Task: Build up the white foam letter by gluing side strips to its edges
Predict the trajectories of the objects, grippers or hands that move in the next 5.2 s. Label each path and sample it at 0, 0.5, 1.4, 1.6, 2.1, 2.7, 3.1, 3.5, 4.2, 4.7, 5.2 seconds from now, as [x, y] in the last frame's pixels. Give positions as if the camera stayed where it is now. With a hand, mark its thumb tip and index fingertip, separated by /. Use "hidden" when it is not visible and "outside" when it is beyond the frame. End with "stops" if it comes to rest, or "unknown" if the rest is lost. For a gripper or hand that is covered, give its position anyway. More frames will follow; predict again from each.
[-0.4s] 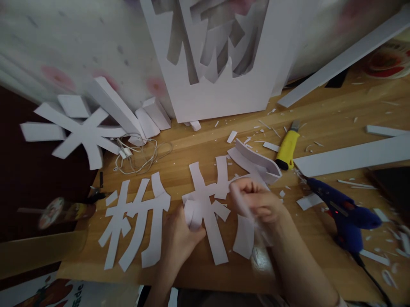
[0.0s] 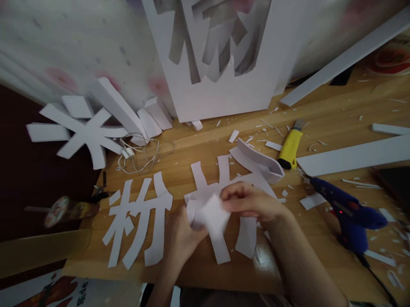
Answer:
small square white foam piece: [215, 217] [210, 218] [199, 219] [205, 211] [246, 220] [212, 218] [213, 214] [206, 206] [207, 212] [229, 217] [224, 205]
right hand: [217, 203]/[224, 207] [214, 209]/[218, 210] [214, 212]/[219, 212] [212, 213]/[219, 213] [215, 208]/[217, 209] [218, 205]/[217, 206] [218, 205]/[220, 206] [215, 207]/[221, 207] [213, 216]/[222, 215] [219, 208]/[221, 210] [230, 198]/[230, 202]

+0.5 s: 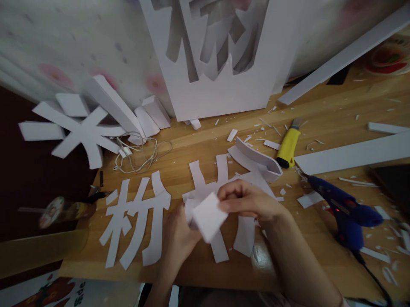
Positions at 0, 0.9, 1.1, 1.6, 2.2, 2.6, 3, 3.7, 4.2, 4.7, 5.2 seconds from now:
small square white foam piece: [209, 217] [199, 217] [205, 210] [246, 218] [212, 217] [213, 213] [206, 205] [206, 210] [229, 216] [224, 204] [267, 196]
right hand: [214, 208]/[218, 208] [214, 211]/[219, 210] [211, 211]/[218, 212] [214, 206]/[217, 208] [218, 203]/[217, 205] [218, 204]/[220, 205] [215, 206]/[221, 205] [213, 214]/[221, 213] [219, 207]/[220, 209] [230, 196]/[230, 201] [244, 186]/[240, 197]

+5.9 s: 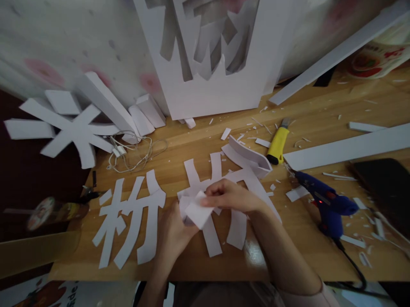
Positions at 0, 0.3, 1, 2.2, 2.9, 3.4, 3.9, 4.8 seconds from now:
small square white foam piece: [199, 210] [210, 214] [199, 198] [212, 188] [281, 136] [268, 127] stops
right hand: [204, 200]/[215, 205] [207, 204]/[218, 209] [206, 200]/[220, 202] [211, 195]/[226, 202] [278, 144]/[283, 159] unknown

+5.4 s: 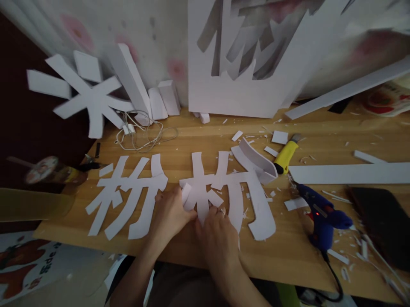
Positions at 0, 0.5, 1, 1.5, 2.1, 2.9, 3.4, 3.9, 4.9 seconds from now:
left hand: [190, 209]/[184, 199] [189, 210]/[182, 198] [188, 209]/[183, 197] [190, 208]/[183, 198] [181, 215]/[174, 201] [185, 212]/[179, 213] [184, 211]/[177, 213] [184, 213]/[177, 215] [182, 214]/[177, 212]
right hand: [201, 218]/[208, 214] [197, 214]/[208, 217] [199, 216]/[208, 219] [198, 214]/[208, 217] [200, 214]/[210, 215] [200, 214]/[210, 222] [201, 215]/[210, 220] [200, 215]/[210, 220] [174, 176]/[181, 180]

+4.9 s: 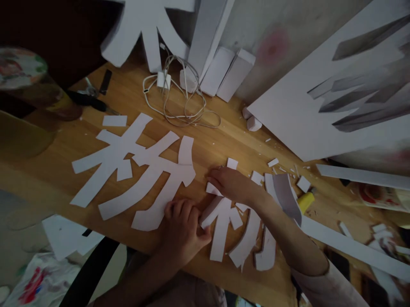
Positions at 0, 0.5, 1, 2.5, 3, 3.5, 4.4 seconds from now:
white foam 粉 letter with side wall: [242, 208] [242, 208] [242, 208] outside outside outside hidden

